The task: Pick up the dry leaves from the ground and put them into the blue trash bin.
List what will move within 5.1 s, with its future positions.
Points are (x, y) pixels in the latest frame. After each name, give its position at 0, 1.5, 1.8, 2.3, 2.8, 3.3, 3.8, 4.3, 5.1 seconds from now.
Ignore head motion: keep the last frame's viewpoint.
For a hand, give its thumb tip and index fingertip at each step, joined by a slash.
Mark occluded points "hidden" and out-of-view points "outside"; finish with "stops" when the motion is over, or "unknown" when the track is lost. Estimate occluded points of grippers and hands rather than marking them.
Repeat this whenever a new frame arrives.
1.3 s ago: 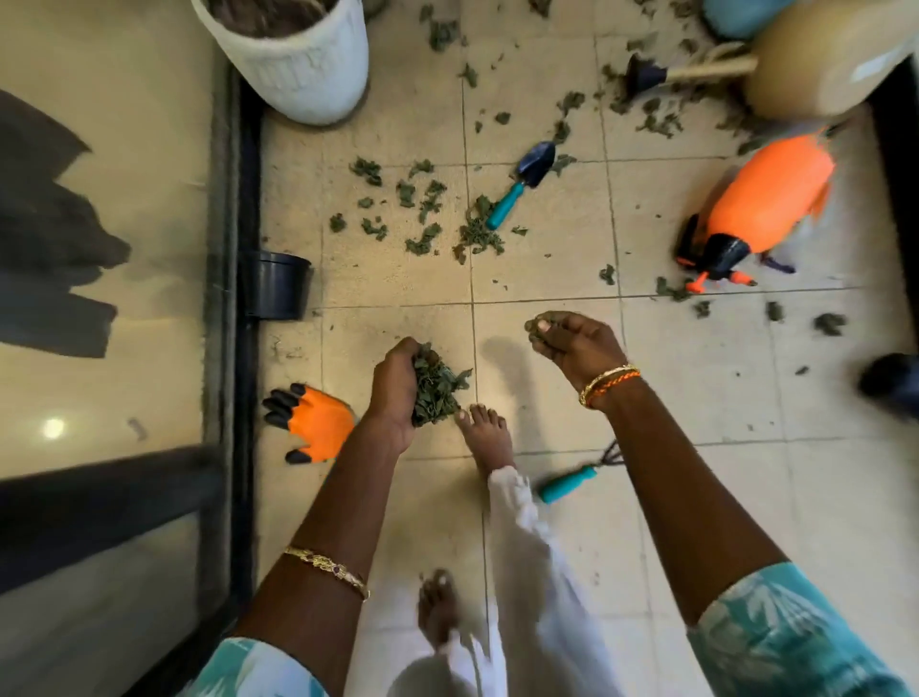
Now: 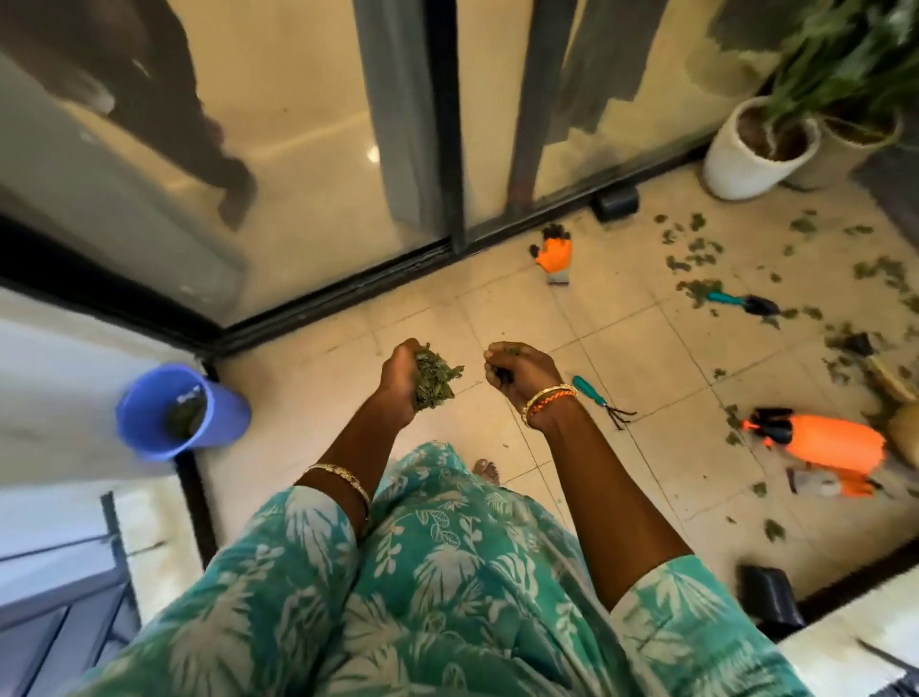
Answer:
large bunch of dry leaves: (434, 377) (127, 450) (164, 438) (164, 428) (164, 428) (164, 428) hidden hidden hidden
small bunch of dry leaves: (503, 374) (155, 409) (167, 406) hidden hidden hidden hidden hidden hidden
left hand: (418, 355)/(432, 363) (113, 449)/(115, 441) (141, 435)/(160, 430) (143, 434)/(156, 438) (149, 437)/(147, 425) (304, 463)/(315, 418) (545, 565)/(568, 513) (744, 445)/(782, 405) (890, 450)/(894, 432)
right hand: (480, 366)/(485, 357) (145, 407)/(138, 407) (161, 399)/(154, 403) (168, 391)/(166, 398) (188, 406)/(199, 412) (344, 469)/(385, 452) (591, 596)/(640, 597) (784, 492)/(832, 509) (907, 514)/outside

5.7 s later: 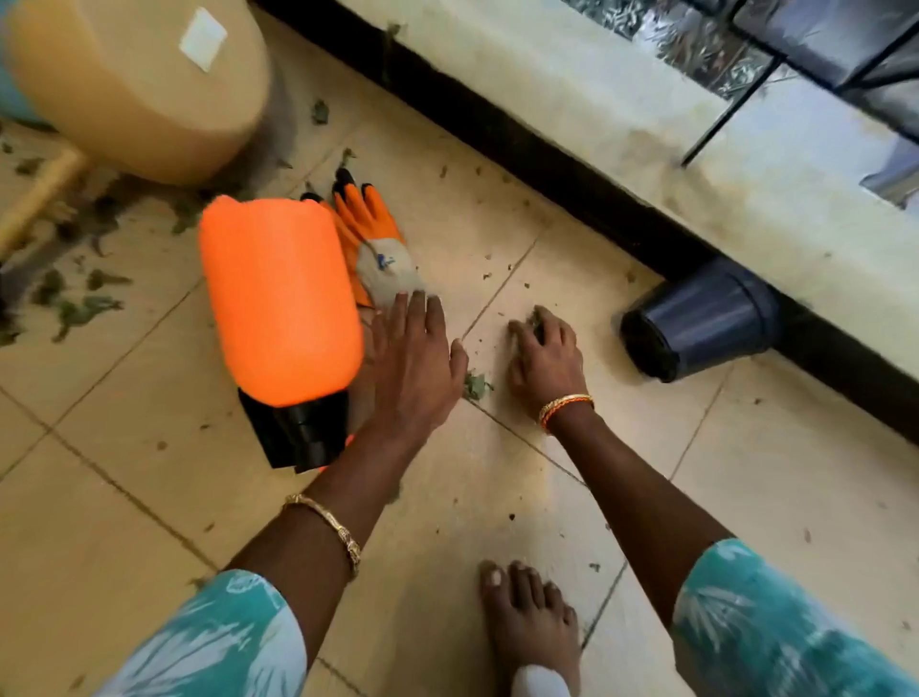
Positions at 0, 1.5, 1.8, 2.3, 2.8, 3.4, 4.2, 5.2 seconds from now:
orange pump sprayer: (284, 316) (284, 316) (284, 316) (284, 316) (301, 318) (468, 275) (554, 286) (554, 286)
orange and grey gardening glove: (373, 244) (373, 244) (373, 244) (373, 244) (373, 244) (373, 244) (351, 252) (475, 291)
handful of dry leaves: (537, 331) (404, 401) (392, 409) (412, 375) hidden hidden (274, 424) (299, 425)
left hand: (454, 343)/(428, 299) (424, 368)/(411, 376) (416, 374)/(411, 382) (410, 330)/(419, 361) (201, 366)/(218, 369) (411, 353)/(422, 304) (274, 366)/(276, 381) (311, 371)/(299, 387)
right hand: (519, 357)/(522, 316) (473, 408)/(516, 377) (446, 414)/(439, 385) (425, 357)/(419, 350) (333, 346)/(372, 322) (502, 285)/(505, 284) (386, 358)/(374, 322) (487, 579)/(498, 543)

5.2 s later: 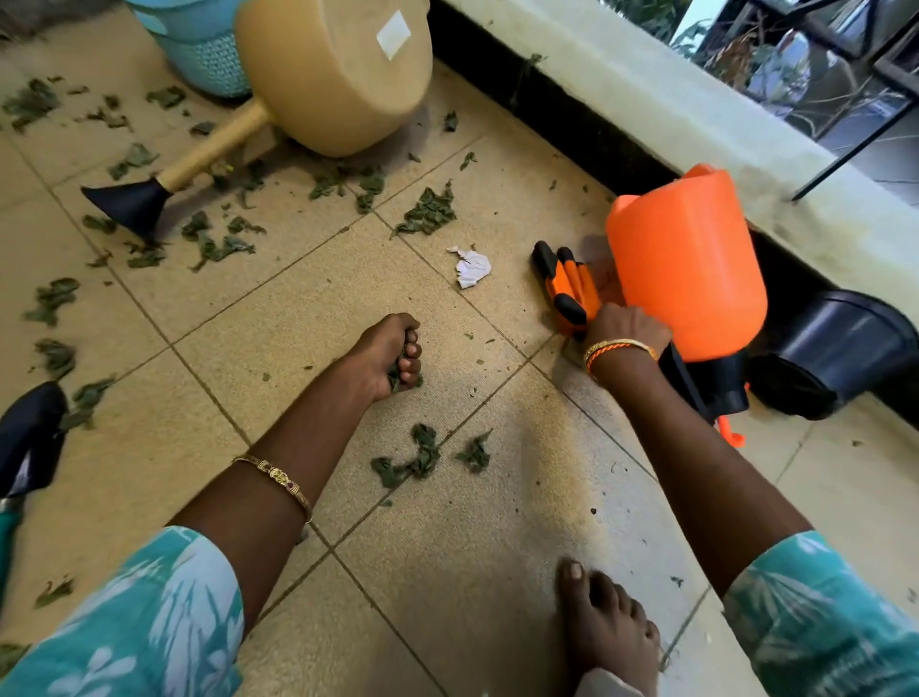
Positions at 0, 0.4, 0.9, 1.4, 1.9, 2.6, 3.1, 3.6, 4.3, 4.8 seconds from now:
orange and grey gardening glove: (569, 290) (551, 309) stops
white paper scrap: (471, 266) (471, 266) (439, 297) (404, 331) (261, 366) (304, 420) (342, 426) (264, 477) (155, 566) outside
handful of dry leaves: (398, 377) (377, 378) (349, 368) (399, 360) (293, 391) (341, 423) (326, 440) (309, 459) (264, 479) (176, 530)
left hand: (415, 330)/(408, 338) (395, 334)/(382, 340) (358, 330)/(366, 341) (407, 294)/(425, 321) (300, 349)/(291, 359) (357, 382)/(381, 393) (380, 380)/(383, 398) (334, 407)/(314, 420) (270, 439)/(276, 448) (153, 501)/(158, 516)
right hand: (565, 570)/(569, 544) (503, 354)/(515, 339) (476, 279)/(468, 288) (413, 316)/(431, 282) (406, 367)/(379, 325) (388, 381)/(380, 378) (419, 387)/(419, 363) (368, 490)/(397, 428) (283, 420)/(272, 420) (152, 485)/(140, 461)

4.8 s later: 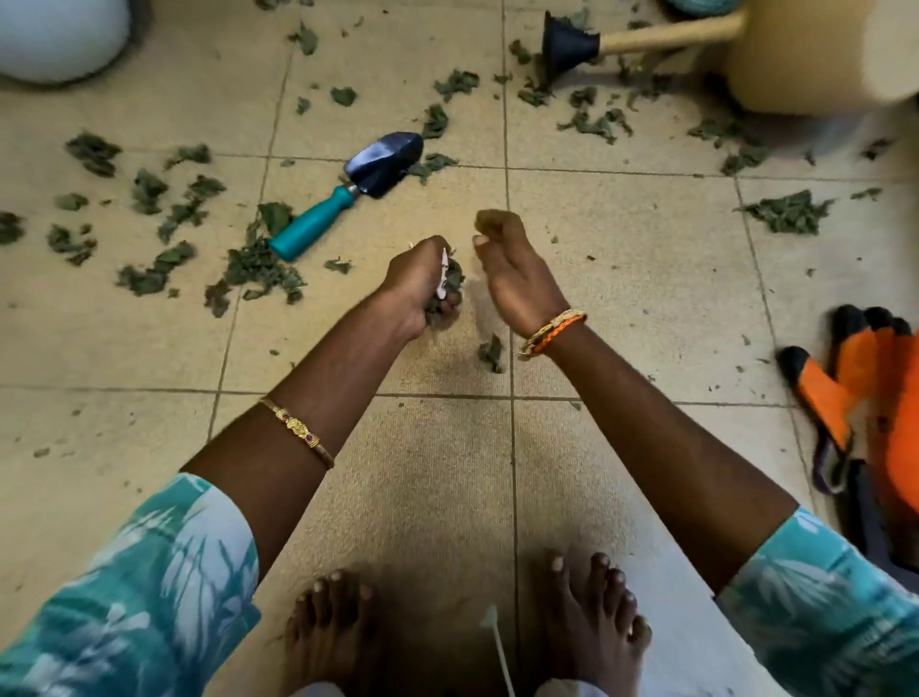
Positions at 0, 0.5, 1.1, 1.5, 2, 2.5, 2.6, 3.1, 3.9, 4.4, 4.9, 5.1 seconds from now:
white paper scrap: (444, 273) (362, 319) (346, 326) (243, 312) (172, 286) (109, 262) (109, 259) (88, 284) (144, 286) (109, 305) (110, 333) (134, 328)
teal-handled trowel: (349, 193) (349, 193) (349, 193) (350, 195) (253, 112) (197, 90) (163, 84) (158, 75) stops
handful of dry leaves: (447, 287) (366, 332) (346, 346) (249, 327) (183, 298) (121, 275) (121, 272) (94, 298) (154, 294) (121, 303) (119, 335) (141, 329)
left hand: (447, 257)/(452, 266) (382, 309)/(386, 313) (343, 274)/(361, 309) (242, 283)/(243, 293) (168, 263)/(167, 276) (116, 234)/(106, 247) (114, 232)/(102, 244) (82, 249)/(87, 255) (124, 248)/(165, 254) (108, 270)/(124, 276) (117, 292)/(126, 296) (122, 275)/(150, 289)
right hand: (477, 239)/(471, 220) (492, 365)/(480, 356) (348, 302)/(345, 299) (339, 232)/(312, 206) (247, 132)/(224, 110) (194, 119)/(163, 83) (186, 124)/(140, 70) (180, 192)/(166, 174) (157, 209)/(136, 207) (232, 201)/(220, 200) (192, 272)/(181, 272) (157, 263)/(147, 261)

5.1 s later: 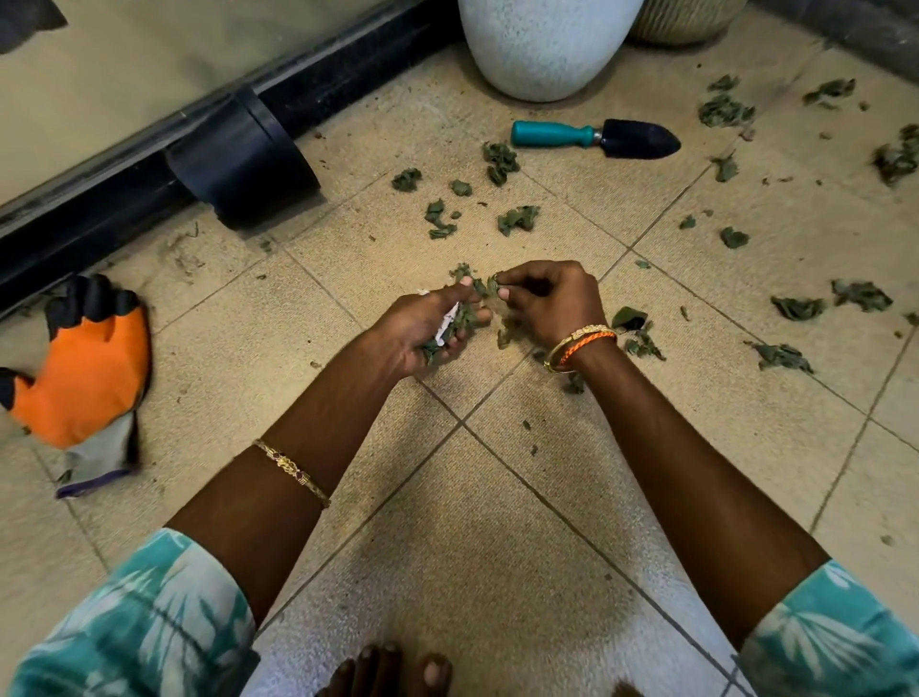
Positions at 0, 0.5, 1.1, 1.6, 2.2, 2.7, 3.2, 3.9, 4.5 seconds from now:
white paper scrap: (447, 323) (402, 296) (389, 297) (441, 339) (440, 349) (446, 355) (501, 340) (430, 348) (387, 354)
handful of dry leaves: (451, 328) (404, 313) (396, 316) (450, 345) (447, 352) (454, 360) (521, 338) (449, 339) (408, 347)
left hand: (475, 280)/(483, 304) (419, 270)/(408, 286) (411, 276)/(406, 294) (468, 294)/(480, 321) (468, 323)/(471, 330) (481, 322)/(476, 346) (549, 282)/(552, 312) (474, 294)/(461, 311) (425, 321)/(421, 313)
right hand: (504, 288)/(497, 281) (482, 249)/(513, 202) (476, 288)/(460, 282) (474, 336)/(458, 313) (508, 345)/(526, 300) (537, 342)/(519, 341) (540, 312)/(542, 300) (497, 391)/(508, 368) (443, 363)/(447, 346)

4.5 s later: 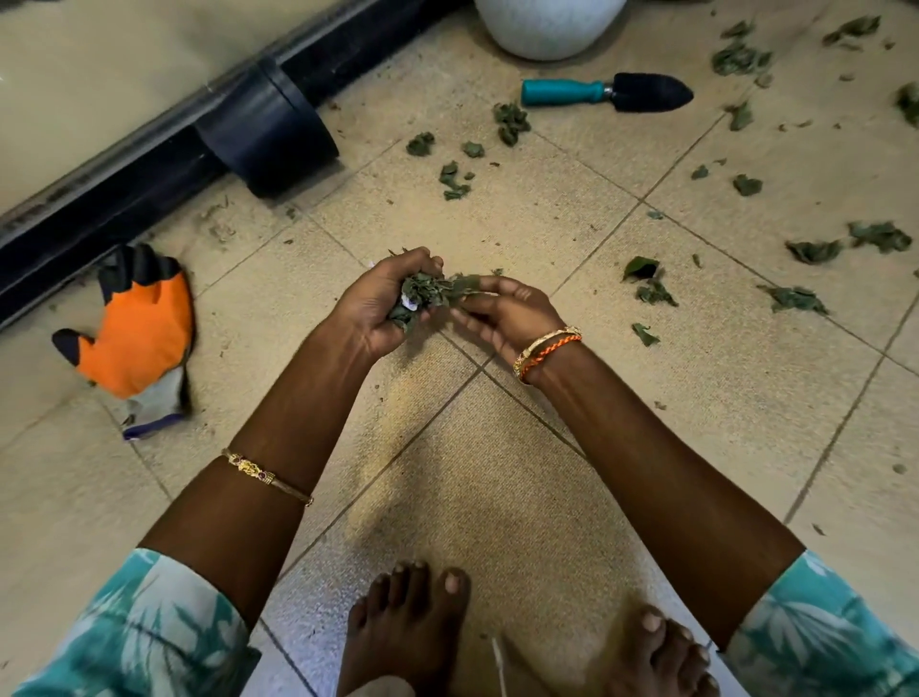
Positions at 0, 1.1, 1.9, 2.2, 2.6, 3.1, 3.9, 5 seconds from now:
white paper scrap: (408, 300) (437, 304) (525, 326) (547, 324) (546, 324) (623, 227) hidden hidden
handful of dry leaves: (427, 293) (447, 298) (537, 325) (558, 324) (558, 324) (647, 222) hidden hidden
small clump of dry leaves: (648, 280) (623, 281) (777, 310) (789, 290) (753, 298) outside hidden hidden
left hand: (442, 270)/(438, 259) (471, 267)/(467, 273) (573, 301)/(563, 303) (596, 302)/(586, 304) (593, 300)/(585, 302) (693, 186)/(713, 160) unknown
right hand: (460, 309)/(463, 291) (594, 293)/(604, 267) (782, 320)/(757, 297) (813, 290)/(811, 292) (769, 307)/(756, 292) outside unknown

